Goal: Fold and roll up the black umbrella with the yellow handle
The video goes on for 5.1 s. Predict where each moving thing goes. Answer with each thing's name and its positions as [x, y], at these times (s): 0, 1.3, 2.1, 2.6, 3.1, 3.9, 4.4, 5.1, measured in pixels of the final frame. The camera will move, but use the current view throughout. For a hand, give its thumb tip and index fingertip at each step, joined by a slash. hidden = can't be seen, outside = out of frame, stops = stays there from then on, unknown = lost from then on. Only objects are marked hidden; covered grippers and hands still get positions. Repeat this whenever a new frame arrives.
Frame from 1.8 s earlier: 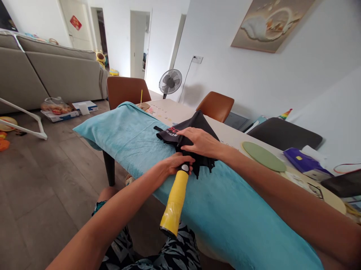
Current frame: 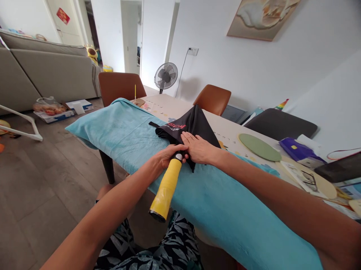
left hand: [188, 148]/[188, 150] [189, 154]/[187, 153] [187, 153]/[187, 153] [187, 153]/[187, 153] [187, 153]/[188, 153] [191, 155]/[191, 156] [187, 154]/[186, 153] [186, 153]/[185, 152]
right hand: [187, 152]/[180, 138] [185, 152]/[182, 150] [193, 135]/[191, 134] [192, 153]/[189, 143] [191, 156]/[187, 146] [190, 156]/[183, 150] [203, 155]/[197, 147] [199, 146]/[198, 150]

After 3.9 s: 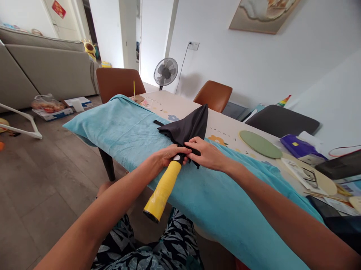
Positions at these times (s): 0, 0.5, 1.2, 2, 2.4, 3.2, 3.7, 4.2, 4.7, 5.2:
left hand: [191, 152]/[190, 154] [187, 152]/[186, 151] [186, 151]/[185, 149] [183, 144]/[185, 145] [184, 145]/[190, 145] [185, 150]/[187, 149] [187, 152]/[188, 152] [185, 149]/[187, 149] [184, 147]/[188, 149] [188, 147]/[189, 149]
right hand: [189, 153]/[183, 147] [203, 152]/[197, 144] [199, 143]/[198, 147] [198, 136]/[190, 142] [207, 137]/[207, 137] [222, 131]/[226, 130] [205, 101]/[208, 107] [209, 125]/[204, 124] [192, 146]/[185, 142] [191, 144]/[185, 142]

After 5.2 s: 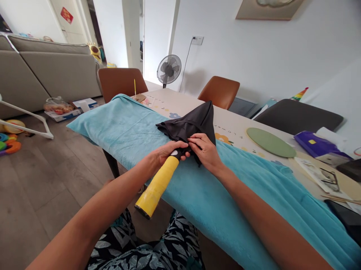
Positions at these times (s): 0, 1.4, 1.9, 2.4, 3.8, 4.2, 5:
black umbrella with yellow handle: [186, 135] [208, 143] [199, 145] [201, 142] [196, 140] stops
left hand: [188, 145]/[189, 147] [214, 160]/[214, 158] [206, 169]/[209, 167] unknown
right hand: [191, 142]/[185, 140] [222, 130]/[206, 135] [200, 143]/[202, 145] [206, 137]/[207, 142] [204, 140]/[201, 138] [199, 144]/[200, 143] [205, 124]/[202, 120]

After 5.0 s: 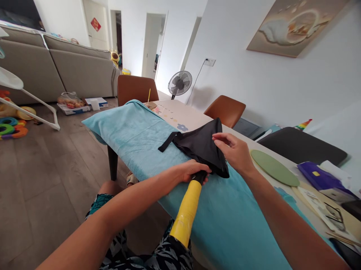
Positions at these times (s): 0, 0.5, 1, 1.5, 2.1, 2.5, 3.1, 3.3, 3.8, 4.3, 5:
left hand: [212, 172]/[209, 172] [209, 168]/[209, 170] [214, 162]/[210, 168] [210, 171]/[210, 171] [205, 164]/[208, 166] [209, 165]/[211, 168] [218, 175]/[218, 179] [217, 174]/[218, 178] [211, 169]/[211, 170] stops
right hand: [215, 141]/[212, 136] [216, 153]/[211, 152] [213, 154]/[208, 154] [210, 155]/[206, 154] [216, 152]/[216, 160] [214, 150]/[207, 162] [205, 155]/[210, 162] [204, 154]/[209, 162] [209, 150]/[207, 157] [220, 150]/[218, 154] [227, 154]/[229, 153]

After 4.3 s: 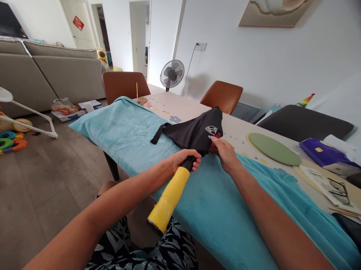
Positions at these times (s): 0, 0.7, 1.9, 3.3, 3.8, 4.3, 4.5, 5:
right hand: [212, 137]/[211, 142] [220, 140]/[222, 139] [210, 148]/[213, 151] [222, 129]/[226, 127] [221, 118]/[225, 117] [195, 108]/[199, 108] [193, 115]/[195, 115] [208, 132]/[206, 131]

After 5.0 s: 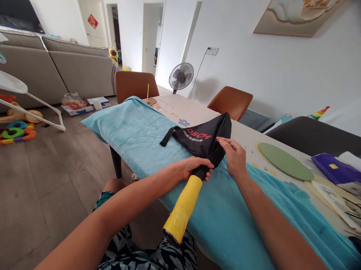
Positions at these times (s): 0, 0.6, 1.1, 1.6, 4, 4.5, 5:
left hand: [213, 168]/[212, 168] [211, 164]/[210, 165] [211, 163]/[209, 165] [211, 163]/[210, 164] [211, 159]/[210, 160] [208, 165]/[207, 165] [209, 165]/[207, 166]
right hand: [221, 140]/[218, 138] [221, 149]/[221, 148] [218, 148]/[215, 149] [214, 153]/[214, 152] unknown

